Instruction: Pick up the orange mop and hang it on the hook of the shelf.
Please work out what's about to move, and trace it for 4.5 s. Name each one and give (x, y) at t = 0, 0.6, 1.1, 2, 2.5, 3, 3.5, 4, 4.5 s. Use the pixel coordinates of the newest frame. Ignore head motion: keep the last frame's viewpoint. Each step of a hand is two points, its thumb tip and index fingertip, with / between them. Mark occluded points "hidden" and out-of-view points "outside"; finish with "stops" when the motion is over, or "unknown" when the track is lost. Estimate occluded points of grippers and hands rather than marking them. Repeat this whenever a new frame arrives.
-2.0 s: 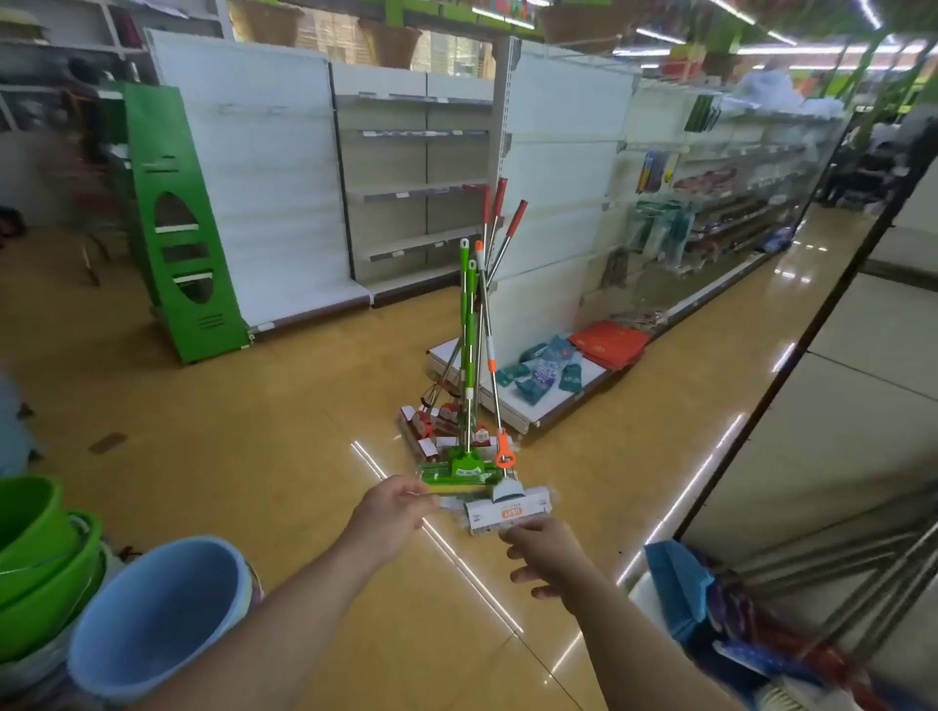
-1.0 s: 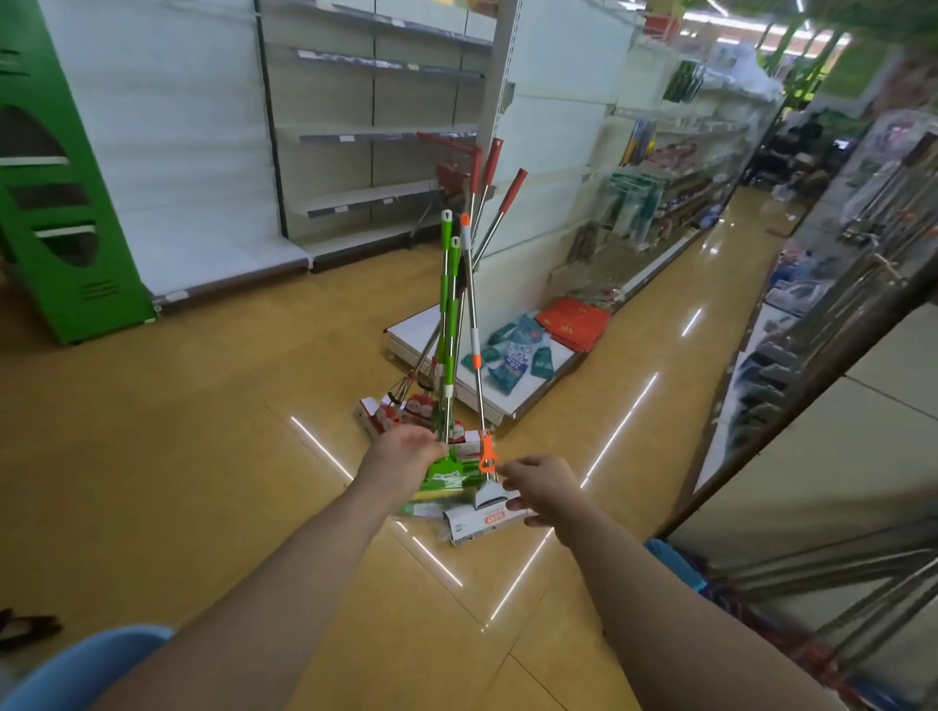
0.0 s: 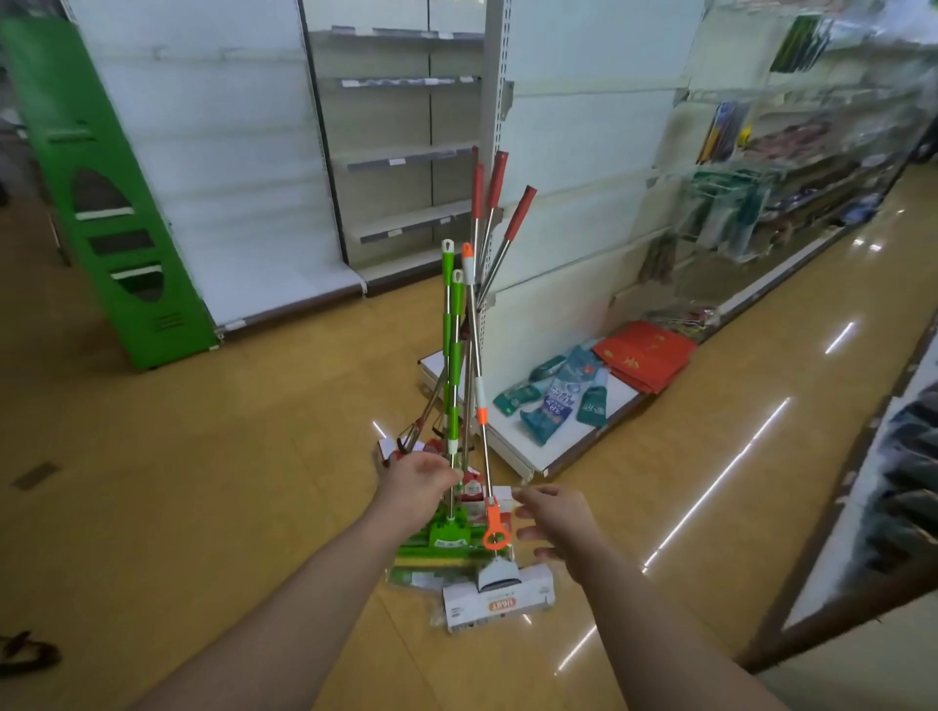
orange-tipped steel mop: (482, 410) (482, 410) (482, 410) (482, 410) (482, 410) (478, 410) (482, 417) (493, 422) (509, 437)
left hand: (460, 467)/(452, 464) (481, 380)/(475, 376) (464, 317)/(459, 319) (489, 295)/(480, 303) (477, 318)/(465, 325) (474, 326)/(462, 325) (484, 335)/(477, 333) (495, 339)/(493, 341) (518, 359)/(515, 353)
right hand: (517, 491)/(517, 500) (523, 390)/(524, 398) (496, 329)/(497, 334) (493, 295)/(493, 304) (473, 304)/(476, 311) (479, 311)/(478, 312) (471, 300)/(471, 310) (488, 308)/(485, 315) (513, 325)/(511, 337)

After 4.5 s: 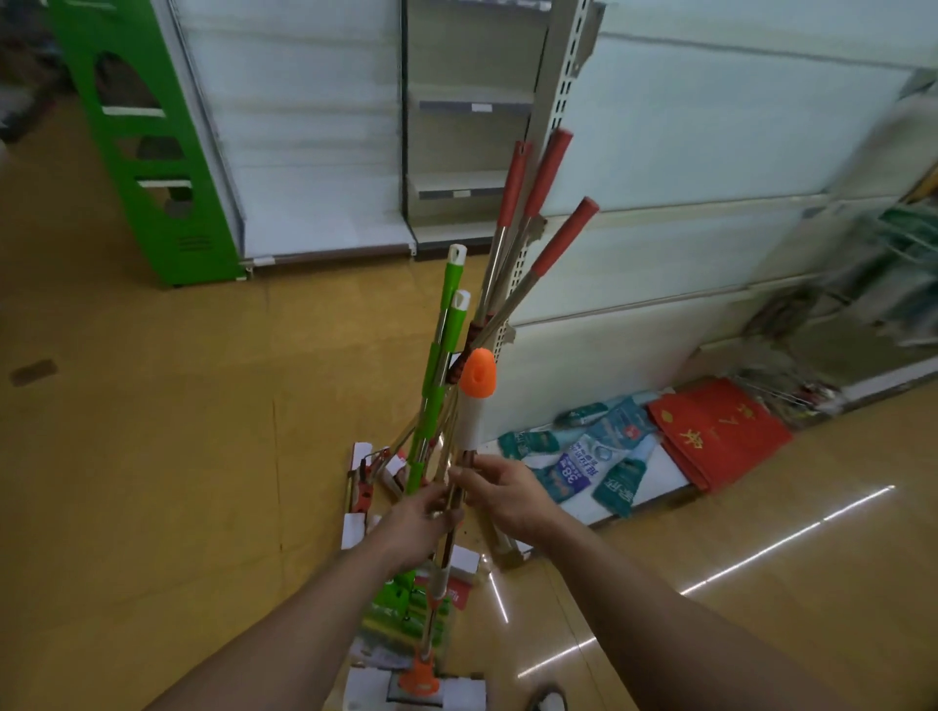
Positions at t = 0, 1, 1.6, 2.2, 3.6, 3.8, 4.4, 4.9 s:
orange-tipped steel mop: (441, 575) (534, 531) (678, 426) (814, 339) outside outside outside outside
left hand: (458, 505)/(464, 484) (590, 432)/(592, 421) (772, 327)/(759, 324) (894, 259)/(901, 259) outside outside outside outside
right hand: (452, 464)/(445, 481) (607, 370)/(589, 378) (810, 257)/(788, 278) outside outside outside outside outside

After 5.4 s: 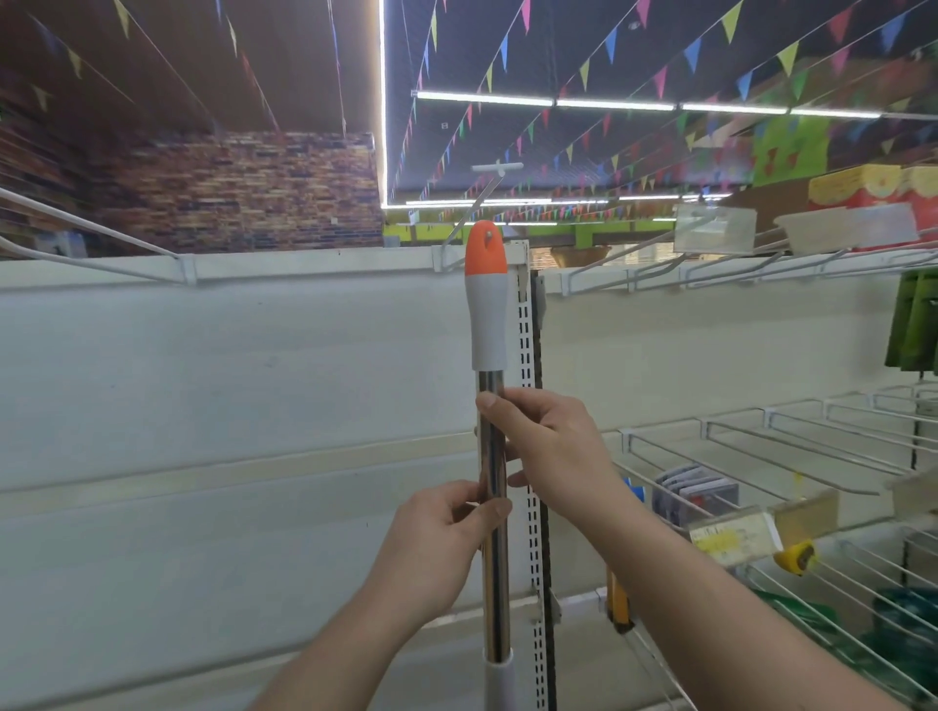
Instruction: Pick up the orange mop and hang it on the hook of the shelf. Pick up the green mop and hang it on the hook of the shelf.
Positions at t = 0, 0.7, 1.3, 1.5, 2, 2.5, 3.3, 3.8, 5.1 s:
orange-tipped steel mop: (498, 645) (489, 629) (469, 602) (468, 590) (464, 569) (463, 562) outside stops
left hand: (501, 495)/(508, 512) (488, 475)/(497, 488) (472, 451)/(479, 462) (470, 446)/(475, 461) (464, 437)/(473, 448) (461, 433)/(464, 451) (445, 514)/(436, 520) outside unknown
right hand: (481, 393)/(485, 427) (465, 388)/(494, 431) (455, 378)/(469, 413) (453, 377)/(467, 413) (451, 371)/(459, 400) (448, 367)/(455, 398) (471, 449)/(473, 458) (380, 667)/(384, 681) outside

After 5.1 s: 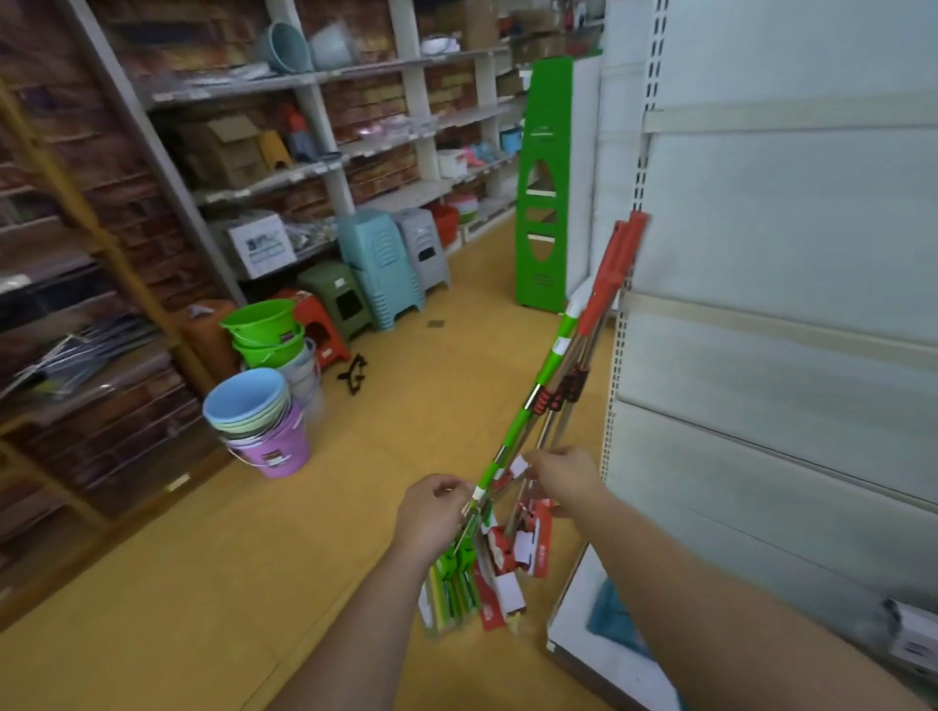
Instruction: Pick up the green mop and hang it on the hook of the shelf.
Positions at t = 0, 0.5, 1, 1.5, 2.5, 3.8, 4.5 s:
green sponge mop: (497, 463) (497, 463) (497, 463) (497, 463) (514, 460) (459, 454) (529, 455)
left hand: (470, 477)/(469, 481) (509, 388)/(503, 394) (531, 352)/(528, 359) (521, 346)/(517, 348) (523, 379)/(532, 375) (461, 391)/(464, 386) (546, 384)/(549, 387)
right hand: (527, 456)/(531, 471) (536, 370)/(536, 382) (555, 337)/(559, 343) (534, 337)/(534, 346) (541, 348)/(560, 355) (454, 327)/(474, 330) (526, 269)/(557, 276)

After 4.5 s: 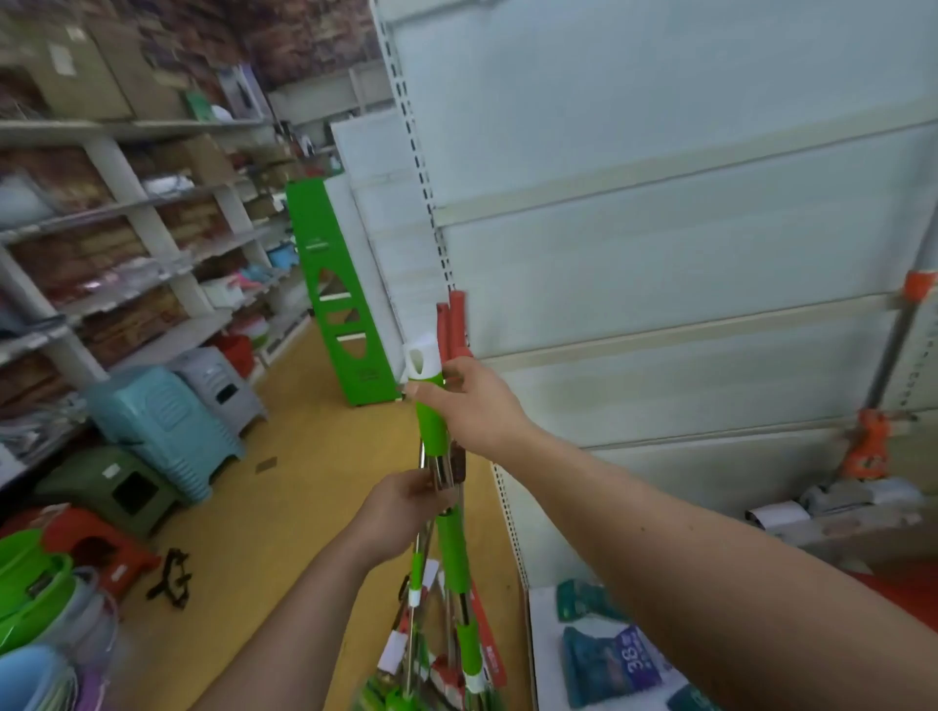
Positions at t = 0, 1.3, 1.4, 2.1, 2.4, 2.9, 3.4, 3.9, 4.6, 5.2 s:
green sponge mop: (454, 564) (724, 353) (733, 340) (810, 281) (825, 256) (777, 252) (737, 260) (724, 252) (700, 244) (686, 249)
left hand: (457, 484)/(459, 485) (771, 218)/(754, 249) (787, 201)/(766, 236) (913, 101)/(892, 140) outside/(927, 89) (876, 50)/(869, 85) (816, 78)/(799, 117) (776, 86)/(766, 121) (743, 92)/(735, 126) (734, 105)/(737, 127)
right hand: (401, 379)/(427, 374) (770, 63)/(762, 97) (793, 39)/(780, 79) outside outside outside outside outside outside (727, 26)/(726, 32)

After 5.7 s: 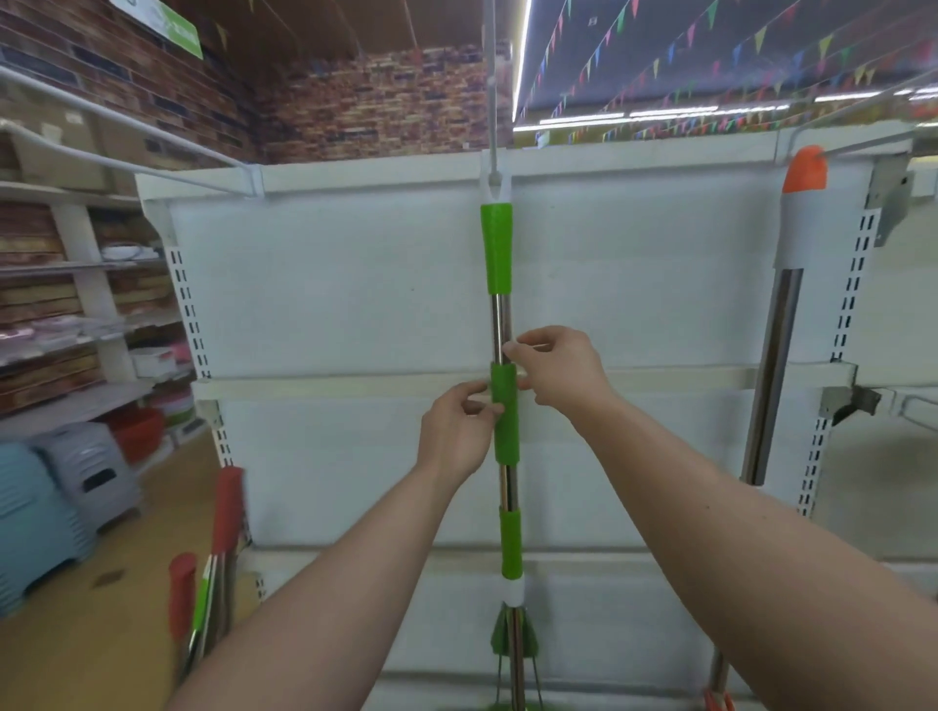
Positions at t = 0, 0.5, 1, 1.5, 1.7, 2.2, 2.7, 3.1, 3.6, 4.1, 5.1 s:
green sponge mop: (509, 491) (465, 699) stops
green sponge mop: (199, 608) (199, 608) (199, 608) (199, 608) (199, 608) (78, 658) (126, 676) (117, 679) outside outside outside
left hand: (495, 404)/(487, 386) (379, 566)/(373, 560) (195, 632)/(189, 631) (108, 635)/(104, 639) (102, 640)/(100, 642) (138, 633)/(139, 636) (172, 654)/(184, 641) (166, 657)/(179, 645) (92, 696)/(107, 686) outside outside
right hand: (505, 341)/(512, 345) (443, 456)/(447, 461) (221, 563)/(225, 567) (95, 654)/(88, 663) (86, 630)/(129, 618) (150, 584)/(191, 583) (182, 578)/(224, 577) (172, 591)/(200, 591) (79, 624)/(102, 621) outside/(8, 647) outside/(43, 595)

